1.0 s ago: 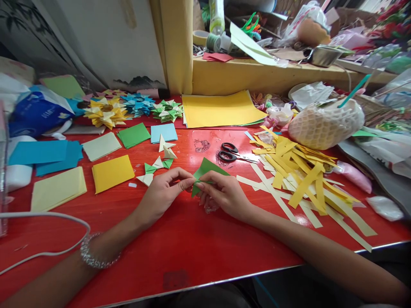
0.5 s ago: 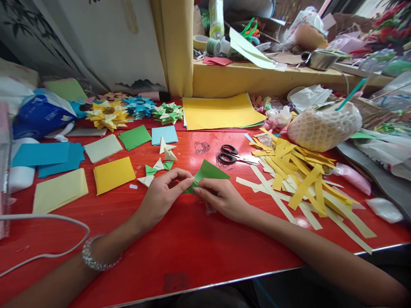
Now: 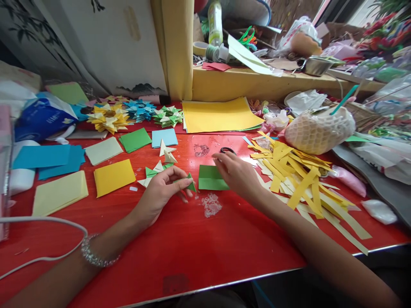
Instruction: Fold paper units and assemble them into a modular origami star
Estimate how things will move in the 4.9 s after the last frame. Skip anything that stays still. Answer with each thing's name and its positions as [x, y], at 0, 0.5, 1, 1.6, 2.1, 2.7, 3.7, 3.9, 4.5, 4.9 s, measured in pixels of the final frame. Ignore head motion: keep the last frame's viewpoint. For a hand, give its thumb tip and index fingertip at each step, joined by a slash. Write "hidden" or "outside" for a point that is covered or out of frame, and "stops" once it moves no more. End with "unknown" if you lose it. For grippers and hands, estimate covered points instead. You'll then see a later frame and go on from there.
small green folded origami unit: [191, 183] [185, 180] [182, 176] [183, 176] [182, 176] [183, 176] [175, 174] [177, 176] [182, 176] [182, 178]
black-handled scissors: [227, 151] [217, 150] [214, 151] [224, 150] [240, 129] [212, 151] [205, 189] [207, 193] stops
left hand: [193, 180]/[187, 181] [191, 177]/[191, 173] [186, 173]/[187, 166] [187, 174]/[188, 169] [185, 174]/[187, 169] [188, 174]/[187, 179] [174, 176]/[177, 175] [173, 180]/[177, 176] [184, 179]/[184, 181] [183, 176]/[185, 178]
right hand: [216, 163]/[214, 161] [222, 159]/[221, 163] [228, 167]/[226, 161] [242, 156]/[241, 148] [249, 139]/[250, 127] [227, 151]/[217, 144] [196, 208]/[193, 182] [195, 215]/[190, 185] [195, 212]/[189, 194] [193, 207]/[201, 203]

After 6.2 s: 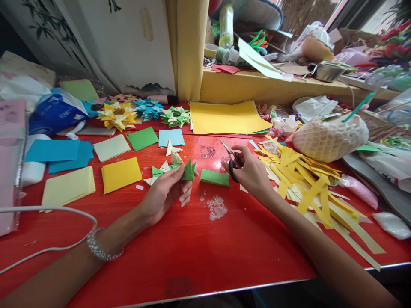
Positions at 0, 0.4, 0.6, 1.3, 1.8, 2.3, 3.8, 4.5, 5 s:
small green folded origami unit: [189, 172] [188, 174] [187, 174] [189, 178] [192, 180] [193, 179] [202, 181] [205, 176] [201, 181]
black-handled scissors: [232, 158] [231, 158] [231, 158] [230, 159] [228, 159] [223, 161] stops
creased green paper square: [215, 178] [215, 178] [215, 178] [215, 178] [215, 178] [215, 178] [214, 196] [219, 198] [217, 203]
left hand: [186, 167]/[197, 175] [184, 163]/[197, 175] [182, 163]/[198, 173] [191, 172]/[199, 176] [196, 174]/[194, 182] [195, 175]/[193, 177] [198, 180]/[198, 184] [199, 185]/[200, 185] [203, 186]/[204, 185]
right hand: [228, 162]/[232, 149] [232, 163]/[234, 150] [233, 163]/[235, 149] [232, 165]/[235, 150] [229, 169]/[231, 151] [231, 166]/[226, 154] [209, 183]/[209, 191] [212, 181]/[216, 175] [209, 189]/[209, 179]

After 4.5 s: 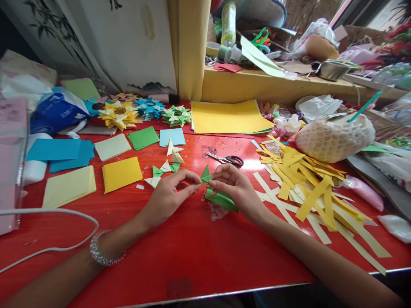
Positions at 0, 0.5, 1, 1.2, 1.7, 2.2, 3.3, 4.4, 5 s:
small green folded origami unit: [205, 176] [202, 181] [198, 183] [198, 184] [198, 183] [198, 180] [152, 144] [168, 151] [161, 151]
cream folded origami unit: [177, 157] [177, 157] [177, 157] [177, 157] [177, 157] [177, 157] [177, 157] [193, 157] [195, 152]
left hand: [200, 185]/[201, 185] [203, 187]/[205, 185] [200, 186]/[205, 183] [200, 186]/[205, 182] [201, 186]/[205, 183] [202, 186]/[205, 183] [151, 144]/[153, 150] [168, 153]/[167, 155] [169, 158]/[167, 157]
right hand: [213, 181]/[217, 175] [210, 189]/[210, 179] [209, 194]/[209, 185] [211, 194]/[209, 186] [210, 193]/[208, 185] [210, 193]/[209, 184] [207, 164]/[205, 166] [192, 155]/[194, 140] [197, 154]/[197, 154]

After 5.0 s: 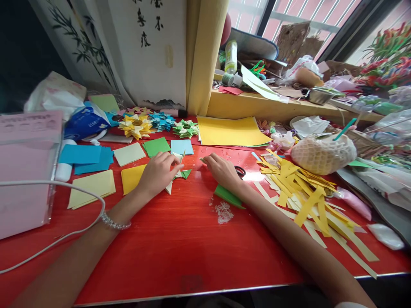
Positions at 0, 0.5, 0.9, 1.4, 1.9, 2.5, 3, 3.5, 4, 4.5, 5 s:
partly assembled green and cream origami star: [175, 177] [177, 188] [178, 189] [186, 181] [190, 185] stops
cream folded origami unit: [204, 161] [204, 180] [205, 178] [212, 176] stops
left hand: [183, 165]/[180, 164] [191, 182]/[185, 178] [194, 181]/[195, 174] [197, 178]/[195, 168] [199, 173]/[200, 175] stops
right hand: [206, 162]/[205, 163] [207, 178]/[206, 182] [209, 178]/[207, 178] [211, 176]/[211, 169] [210, 179]/[209, 173] [212, 176]/[207, 190] [212, 178]/[210, 194] [213, 178]/[213, 196] stops

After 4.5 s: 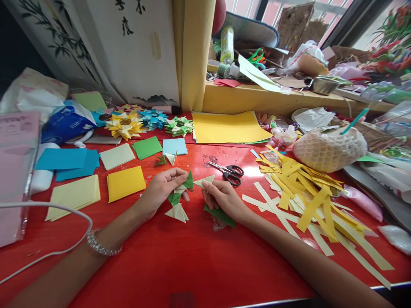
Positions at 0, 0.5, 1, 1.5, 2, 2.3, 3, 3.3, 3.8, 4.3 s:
partly assembled green and cream origami star: [179, 194] [178, 195] [178, 196] [179, 195] [181, 196] [181, 198] [195, 197] [193, 190] [190, 185] [190, 186]
cream folded origami unit: [205, 182] [204, 182] [203, 182] [203, 181] [204, 183] [204, 185] [206, 179] [207, 183] [204, 190] [204, 191]
left hand: [190, 176]/[192, 180] [190, 177]/[191, 181] [192, 179]/[191, 183] [191, 177]/[192, 180] [192, 179]/[193, 181] [193, 179]/[195, 182] [199, 191]/[195, 181] [190, 186]/[191, 185] [183, 190]/[188, 192] [185, 190]/[189, 193]
right hand: [205, 182]/[210, 203] [204, 182]/[208, 203] [203, 183]/[208, 202] [203, 181]/[203, 199] [202, 184]/[208, 202] [201, 188]/[208, 205] [205, 182]/[205, 190] [209, 185]/[200, 184] [213, 196]/[203, 190] [214, 196]/[202, 189]

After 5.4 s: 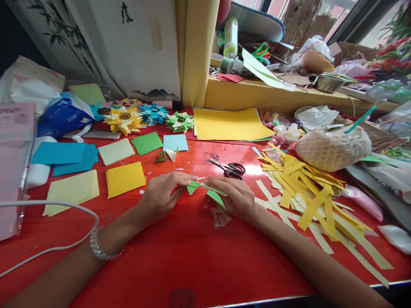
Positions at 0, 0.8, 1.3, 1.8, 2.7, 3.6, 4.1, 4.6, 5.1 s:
small green folded origami unit: [161, 157] [161, 157] [161, 157] [161, 157] [161, 157] [161, 157] [161, 157] [159, 147] [213, 162]
partly assembled green and cream origami star: [191, 184] [192, 185] [195, 187] [191, 200] [188, 201] [188, 205] [186, 210] [185, 209] [185, 187]
cream folded origami unit: [209, 187] [208, 187] [208, 182] [206, 182] [205, 182] [202, 187] [203, 191] [203, 191] [189, 166]
left hand: [187, 184]/[190, 187] [188, 186]/[191, 188] [193, 186]/[193, 184] [198, 183]/[189, 197] [196, 181]/[192, 194] [202, 186]/[198, 192] [202, 192]/[197, 198] [202, 191]/[196, 198] [191, 173]/[188, 169]
right hand: [217, 189]/[204, 184] [215, 192]/[205, 186] [212, 186]/[206, 188] [204, 182]/[213, 200] [202, 183]/[211, 203] [202, 181]/[209, 195] [193, 161]/[192, 161] [162, 151]/[158, 147] [216, 162]/[213, 162]

